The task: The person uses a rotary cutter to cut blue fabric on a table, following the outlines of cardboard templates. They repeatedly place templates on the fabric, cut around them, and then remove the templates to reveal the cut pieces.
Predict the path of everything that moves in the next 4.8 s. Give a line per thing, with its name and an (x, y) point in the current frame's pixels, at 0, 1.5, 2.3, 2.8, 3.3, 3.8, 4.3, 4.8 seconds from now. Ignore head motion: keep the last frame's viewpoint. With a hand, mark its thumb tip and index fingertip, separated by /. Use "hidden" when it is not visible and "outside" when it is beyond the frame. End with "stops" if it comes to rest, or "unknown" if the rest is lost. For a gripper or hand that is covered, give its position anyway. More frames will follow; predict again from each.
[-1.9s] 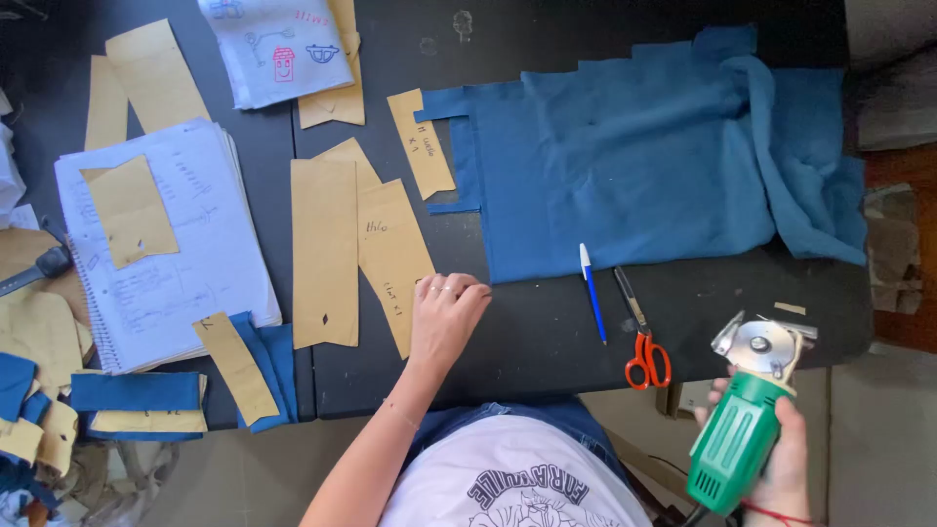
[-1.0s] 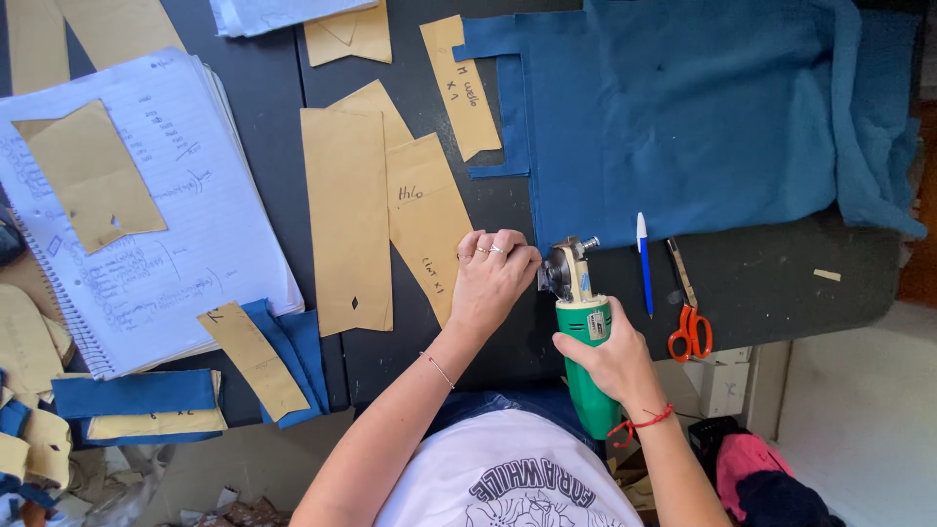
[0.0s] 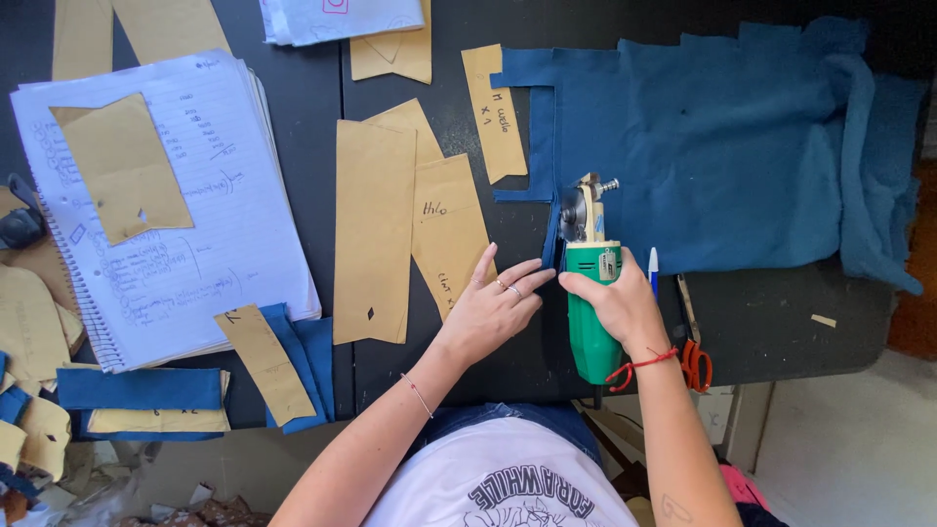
green electric rotary cutter: (593, 278) (598, 111) (662, 388) (665, 350) (668, 300) (670, 231) (674, 148) (686, 65)
ragged blue fabric scrap: (540, 124) (537, 145) (509, 110) (508, 149) stops
left hand: (541, 299)/(534, 303) (526, 292)/(517, 303) (555, 218)/(545, 159) (616, 274)/(612, 207) (615, 274)/(612, 206) (616, 274)/(612, 208) (617, 274)/(612, 207) (609, 319)/(615, 306)
right hand: (555, 278)/(593, 264) (569, 99)/(589, 103) (630, 392)/(655, 364) (633, 348)/(662, 324) (635, 295)/(661, 279) (637, 227)/(663, 216) (634, 150)/(662, 143) (643, 73)/(665, 58)

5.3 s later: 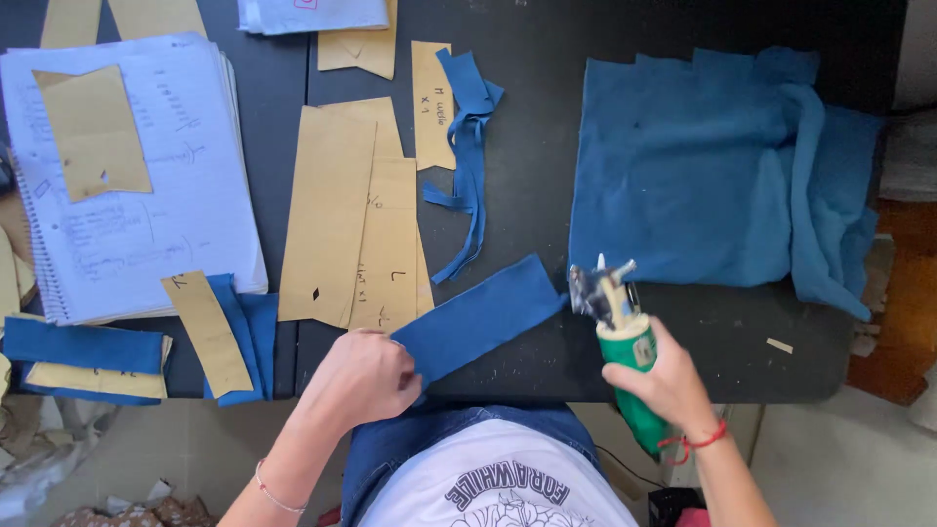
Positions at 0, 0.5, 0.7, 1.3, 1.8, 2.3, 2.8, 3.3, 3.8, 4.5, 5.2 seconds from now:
green electric rotary cutter: (630, 356) (602, 407) (601, 394) (591, 372) (584, 350) (576, 335) (602, 313) (717, 345) (691, 371) stops
wide blue fabric rectangle: (471, 322) (448, 335) (448, 335) (448, 335) (448, 335) (448, 335) (448, 335) (444, 335) (476, 364) (346, 430) (379, 409)
narrow blue fabric strip: (83, 346) (83, 346) (83, 346) (83, 346) (83, 346) (83, 346) (83, 346) (83, 346) (83, 346) (27, 369) outside
left hand: (415, 380)/(391, 395) (513, 340)/(529, 323) (509, 338)/(528, 325) (512, 339)/(529, 325) (511, 337)/(529, 324) (510, 336)/(527, 321) (512, 340)/(530, 324) (498, 304)/(488, 258) (499, 378)/(486, 363) (120, 389)/(69, 395) outside
right hand: (600, 372)/(624, 329) (574, 412)/(594, 380) (571, 398)/(596, 367) (558, 378)/(589, 350) (551, 357)/(583, 327) (542, 341)/(574, 310) (572, 336)/(605, 289) (681, 367)/(747, 358) (602, 347)/(615, 302) (343, 449)/(341, 420) (391, 438)/(396, 416)

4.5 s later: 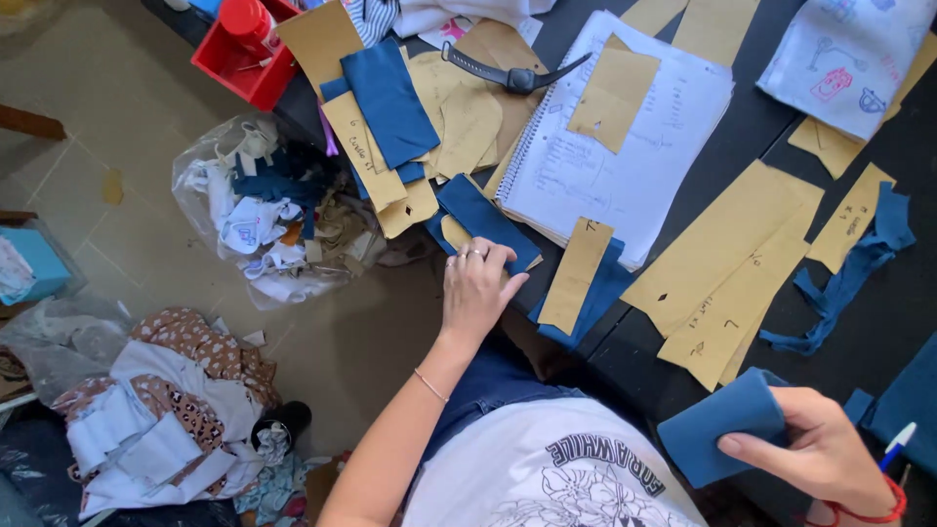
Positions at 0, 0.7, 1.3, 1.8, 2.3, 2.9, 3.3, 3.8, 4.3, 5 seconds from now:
wide blue fabric rectangle: (725, 427) (733, 428) (714, 409) (716, 373) (731, 292) (612, 283) (618, 277) (619, 263) (624, 253) (623, 254)
narrow cardboard template marked T2: (575, 275) (575, 275) (575, 275) (575, 274) (514, 223) (495, 230) (502, 243) (487, 238) (482, 236) (494, 238)
narrow blue fabric strip: (488, 222) (458, 197) (481, 219) stops
left hand: (523, 275)/(506, 259) (449, 216)/(454, 218) (510, 263)/(516, 251) (587, 292)/(563, 233) (511, 207)/(509, 208) (489, 207)/(493, 201) (496, 220)/(485, 199) (474, 221)/(463, 197) (470, 220)/(461, 198) (483, 220)/(474, 197)
right hand: (722, 441)/(715, 416) (749, 458)/(742, 442) (737, 445)/(729, 436) (744, 405)/(736, 367) (752, 301)/(769, 269) (603, 326)/(603, 305) (610, 319)/(614, 304) (558, 328)/(563, 308) (592, 312)/(590, 298) (592, 313)/(589, 298)

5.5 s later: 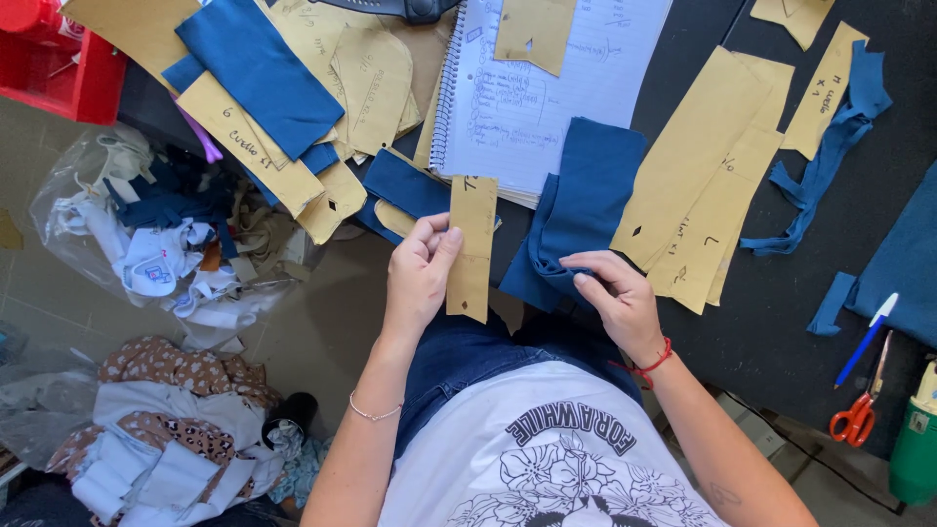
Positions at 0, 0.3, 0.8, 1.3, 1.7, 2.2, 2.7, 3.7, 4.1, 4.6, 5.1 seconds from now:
ragged blue fabric scrap: (832, 154) (832, 154) (832, 154) (832, 154) (832, 154) (832, 154) (832, 154) (889, 256) (353, 303) (172, 207) (172, 207)
wide blue fabric rectangle: (589, 205) (647, 214) (587, 218) (696, 220) (575, 238) stops
blue and white pen: (865, 341) (865, 341) (865, 341) (865, 341) (865, 341) (865, 341) (865, 341) (824, 343) (737, 296) (745, 300) (828, 365)
narrow cardboard template marked T2: (470, 249) (441, 239) (442, 236) (441, 231) (499, 240) (562, 254) stops
left hand: (455, 233)/(459, 220) (434, 219)/(439, 211) (436, 214)/(439, 205) (435, 212)/(440, 201) (492, 212)/(495, 191) (583, 261)/(590, 235) (779, 340)/(792, 319) (926, 291)/(887, 260) (353, 308)/(311, 294) (323, 220)/(270, 191) (720, 283)/(714, 279)
right hand: (574, 274)/(564, 263) (728, 235)/(725, 224) (600, 292)/(580, 270) (789, 241)/(773, 218) (568, 312)/(555, 297) (674, 321)/(658, 306) (880, 379)/(877, 365) (827, 373)/(840, 376) (732, 321)/(739, 320) (732, 324)/(739, 325) (800, 353)/(815, 374)

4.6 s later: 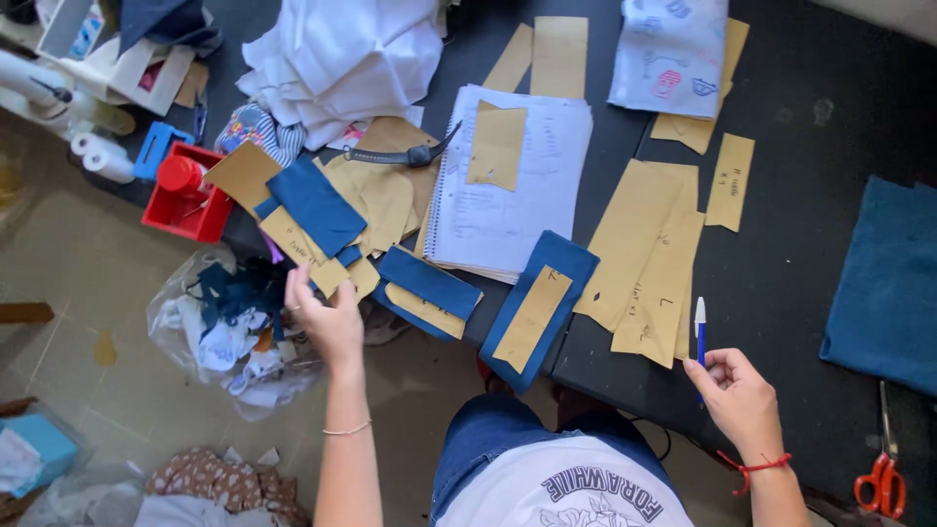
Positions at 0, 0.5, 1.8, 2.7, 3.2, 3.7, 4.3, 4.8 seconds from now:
blue and white pen: (700, 344) (794, 400) outside (856, 315) (921, 314) (899, 357) outside (904, 258)
wide cardboard template marked M cint: (694, 117) (694, 117) (758, 93) (767, 260) (724, 277) (785, 294) (865, 295) (807, 188)
small cardboard template marked M cuello: (729, 181) (729, 181) (729, 181) (729, 181) (729, 181) (729, 181) (739, 275) (705, 239)
left hand: (340, 286)/(305, 266) (633, 309)/(632, 307) (757, 105)/(743, 120) (812, 221)/(783, 224) (791, 186)/(827, 166) (835, 283)/(814, 242) (769, 287)/(807, 257) (747, 222)/(781, 194)
right hand: (689, 364)/(699, 367) (760, 389)/(780, 409) (917, 306)/(879, 301) (805, 307)/(811, 290) (880, 290)/(861, 278) (859, 332)/(868, 315) (919, 326)/(932, 322) (894, 226)/(909, 220)

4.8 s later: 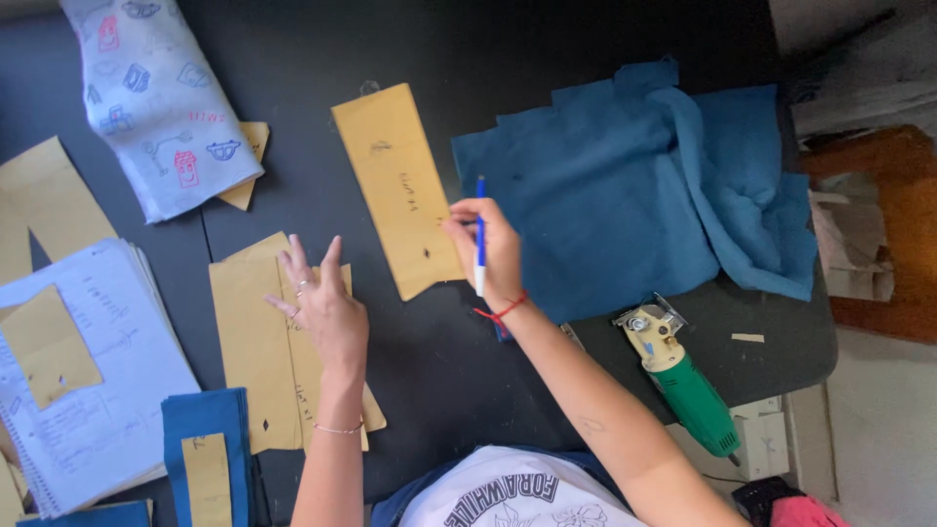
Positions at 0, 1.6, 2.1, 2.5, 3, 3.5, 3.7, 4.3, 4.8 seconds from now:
large blue fabric sheet: (637, 198) outside (626, 205) (600, 229) (597, 168) (592, 150) stops
blue and white pen: (480, 237) hidden hidden hidden (785, 151) (620, 162) (479, 271) (507, 253) (520, 266)
wide cardboard template marked M cint: (398, 190) hidden (343, 162) (343, 162) (343, 162) (343, 162) (343, 162) (432, 169) (474, 222)
left hand: (336, 280)/(339, 242) outside (495, 380)/(500, 372) (487, 356)/(483, 340) (450, 182)/(448, 175) (514, 252)/(497, 196) (413, 212)/(401, 180) (411, 214)/(406, 197) (443, 260)/(434, 220)

